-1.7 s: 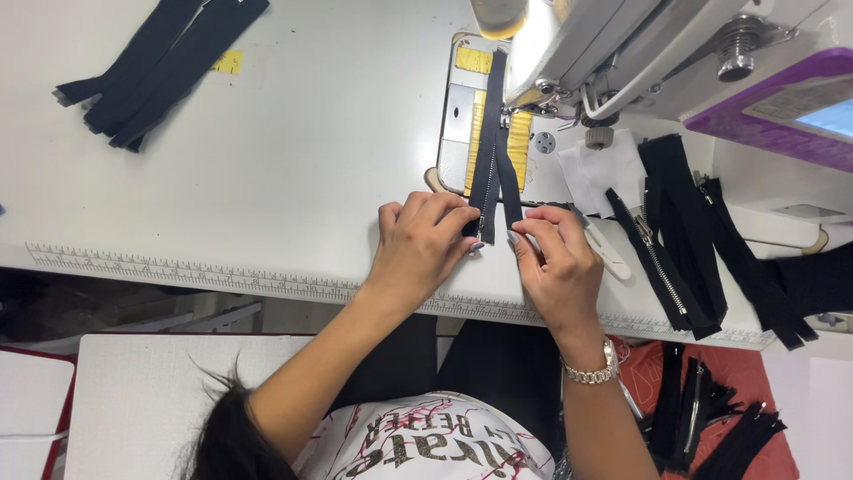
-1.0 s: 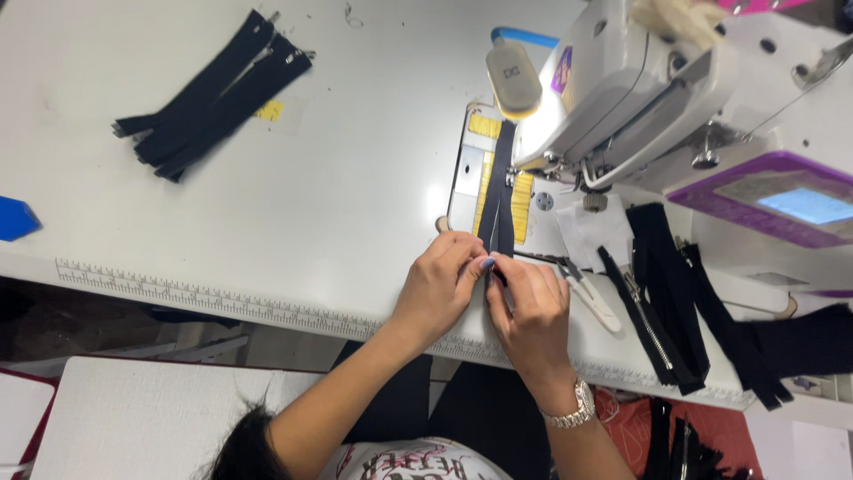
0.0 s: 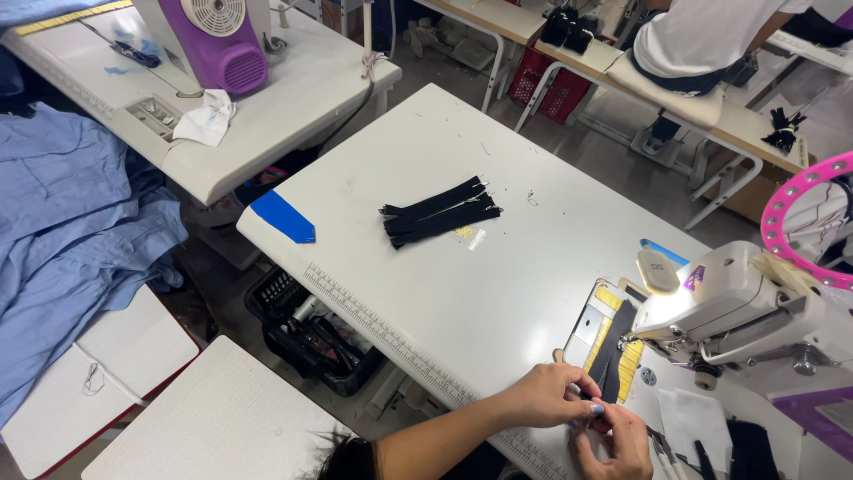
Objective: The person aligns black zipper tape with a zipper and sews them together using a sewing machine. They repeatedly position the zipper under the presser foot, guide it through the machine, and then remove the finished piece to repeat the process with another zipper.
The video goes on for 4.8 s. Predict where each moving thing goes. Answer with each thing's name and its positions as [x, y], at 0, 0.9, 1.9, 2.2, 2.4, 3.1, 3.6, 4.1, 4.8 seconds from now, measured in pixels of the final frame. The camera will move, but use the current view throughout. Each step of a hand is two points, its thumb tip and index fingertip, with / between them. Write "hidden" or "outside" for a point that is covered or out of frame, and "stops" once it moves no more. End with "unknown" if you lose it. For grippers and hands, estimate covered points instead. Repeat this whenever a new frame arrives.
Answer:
left hand: [596, 410]/[595, 401] [584, 406]/[592, 372] [590, 405]/[578, 374] [584, 406]/[579, 383] [597, 387]/[583, 367] [615, 369]/[612, 370] [612, 348]/[608, 347] [611, 320]/[607, 319] [609, 327]/[607, 302]
right hand: [578, 420]/[592, 403] [614, 404]/[612, 386] [605, 374]/[607, 370] [628, 360]/[637, 363] [616, 374]/[623, 374] [572, 403]/[590, 380] [600, 400]/[595, 409] [586, 408]/[584, 410] [571, 394]/[578, 374]

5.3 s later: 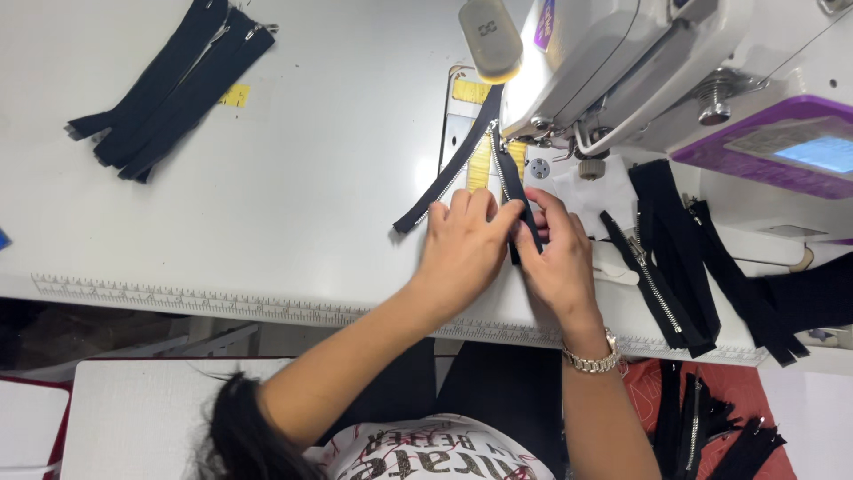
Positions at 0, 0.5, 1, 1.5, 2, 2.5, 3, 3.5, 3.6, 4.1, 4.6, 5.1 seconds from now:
black zipper with metal teeth: [504, 165] [496, 170] [496, 178] [498, 178] [497, 180] [499, 177] [501, 178] [501, 178] [500, 177] stops
left hand: [503, 235]/[514, 212] [493, 232]/[488, 200] [475, 223]/[477, 210] [494, 212]/[482, 175] [478, 243]/[467, 187] [476, 240]/[492, 216] [490, 237]/[502, 232] [488, 237]/[504, 241] [489, 241]/[500, 245] [471, 235]/[477, 226] [482, 235]/[489, 210] [488, 262]/[488, 228]
right hand: [517, 224]/[530, 192] [507, 234]/[505, 221] [501, 243]/[495, 227] [499, 260]/[509, 235] [497, 257]/[498, 233] [495, 243]/[493, 237] [508, 233]/[508, 230] [509, 236]/[508, 234] [506, 240]/[504, 241] [499, 251]/[495, 250] stops

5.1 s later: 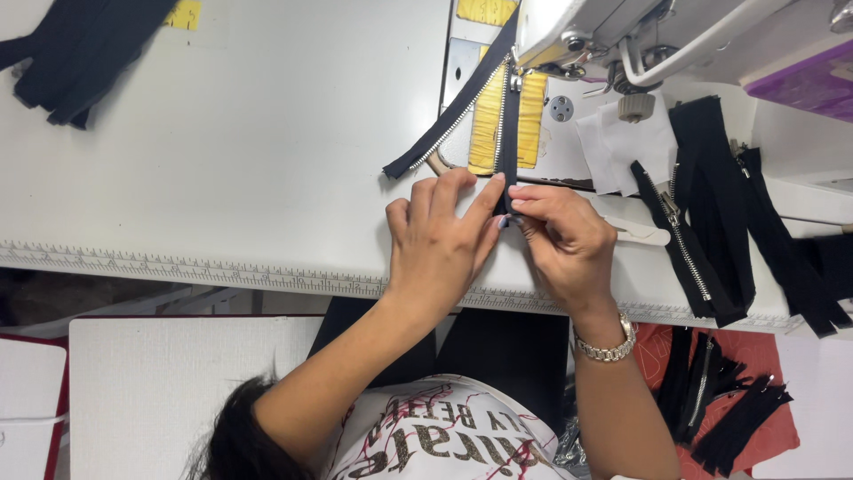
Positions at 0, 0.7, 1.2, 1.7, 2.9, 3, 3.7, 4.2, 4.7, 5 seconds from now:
black zipper with metal teeth: [508, 123] [507, 122] [509, 121] [512, 136] [517, 106] [517, 106] [515, 109] [514, 109] [512, 109] [514, 102]
left hand: [496, 222]/[497, 182] [480, 239]/[489, 217] [471, 226]/[485, 210] [511, 130]/[513, 120] [497, 176]/[518, 147] [494, 181]/[516, 146] [497, 139]/[504, 136] [494, 171]/[515, 147] [491, 189]/[514, 155] [497, 180]/[513, 146]
right hand: [512, 207]/[511, 210] [499, 211]/[497, 212] [502, 216]/[495, 217] [501, 222]/[497, 222] [509, 216]/[496, 217] [507, 216]/[499, 217] [502, 218]/[497, 216] [503, 221]/[495, 222] [504, 223]/[499, 227] [504, 213]/[503, 219]

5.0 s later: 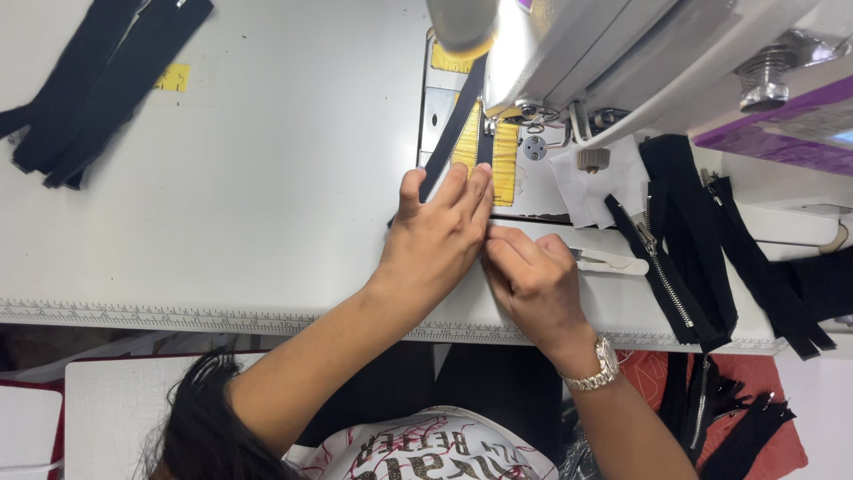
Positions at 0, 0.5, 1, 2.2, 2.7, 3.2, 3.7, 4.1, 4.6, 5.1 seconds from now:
black zipper with metal teeth: [484, 144] [479, 107] [473, 116] [476, 115] [476, 102] [473, 39] [427, 30] [439, 5] outside [296, 139]
left hand: [472, 218]/[486, 185] [465, 177]/[480, 163] [458, 200]/[465, 193] [466, 185]/[479, 177] [471, 208]/[480, 194] [482, 162]/[487, 137] [436, 163]/[465, 141] [441, 144]/[461, 111] [410, 71]/[426, 40] [383, 257]/[351, 239]
right hand: [481, 248]/[481, 255] [481, 209]/[479, 212] [483, 205]/[474, 200] [500, 226]/[485, 210] [496, 235]/[483, 210] [491, 192]/[497, 174] [490, 179]/[486, 148] [493, 184]/[486, 150] [498, 176]/[491, 139] [499, 168]/[491, 134]

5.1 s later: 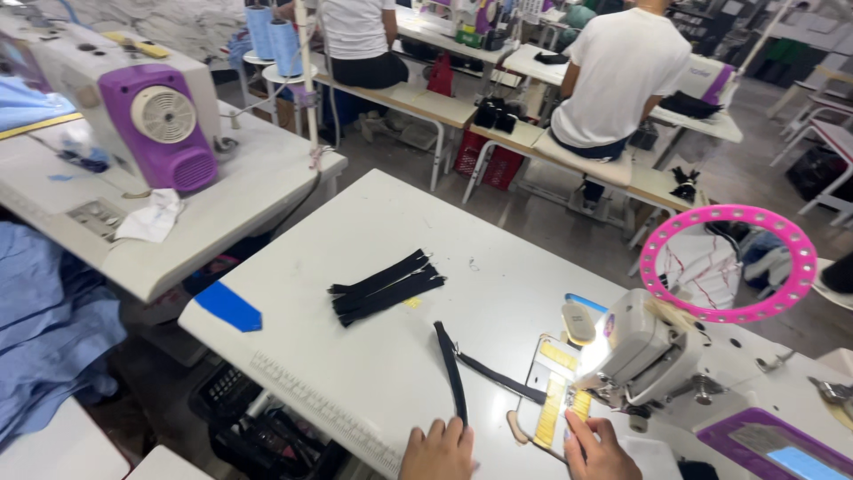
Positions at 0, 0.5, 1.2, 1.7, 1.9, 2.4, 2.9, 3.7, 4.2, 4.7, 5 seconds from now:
black zipper with metal teeth: [460, 360] [461, 398] [440, 448] [454, 451] [467, 445] [458, 436] [442, 422] [462, 437] [472, 451] stops
left hand: [475, 464]/[463, 435] [446, 396]/[441, 382] [424, 470]/[428, 439] [446, 472]/[448, 448] [447, 470]/[456, 450] [434, 458]/[440, 437] [429, 423]/[433, 401] [443, 449]/[442, 444] [461, 464]/[471, 444] [464, 471]/[471, 439] outside/[474, 442]
right hand: [573, 438]/[570, 412] [470, 447]/[477, 410] [422, 465]/[441, 449] [455, 462]/[455, 456] [465, 458]/[470, 461] [481, 423]/[490, 415] [504, 422]/[502, 405] [500, 407]/[507, 391] [483, 458]/[482, 440] [484, 472]/[481, 457] outside/[480, 473]

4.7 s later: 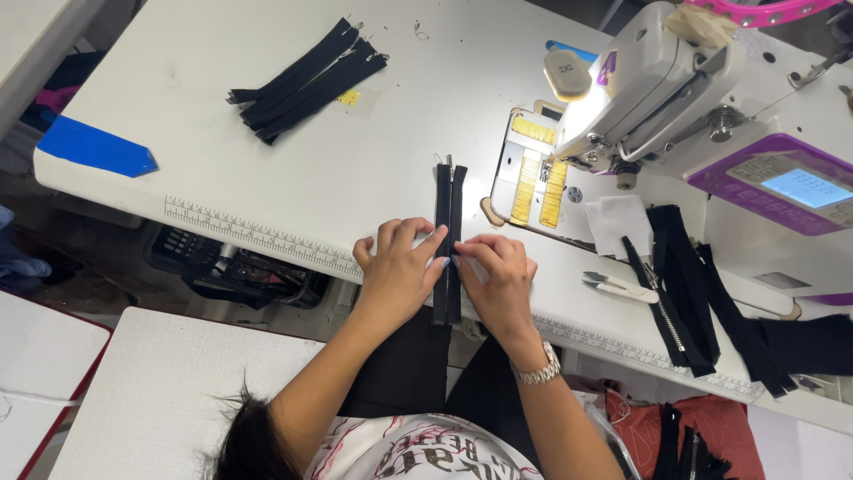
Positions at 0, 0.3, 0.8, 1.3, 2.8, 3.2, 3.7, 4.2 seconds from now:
black zipper with metal teeth: [448, 244] [451, 246] [449, 244] [446, 234] [442, 229] [389, 265] [320, 60] [290, 80]
left hand: [440, 265]/[443, 234] [445, 290]/[447, 237] [446, 292]/[448, 234] [460, 244]/[448, 231] [444, 263]/[435, 240] [398, 268]/[409, 259] [322, 81]/[288, 30] [400, 195]/[395, 182]
right hand: [461, 261]/[456, 248] [457, 281]/[456, 263] [455, 278]/[452, 270] [453, 271]/[458, 260] [431, 318]/[440, 272] [373, 349]/[389, 343] unknown

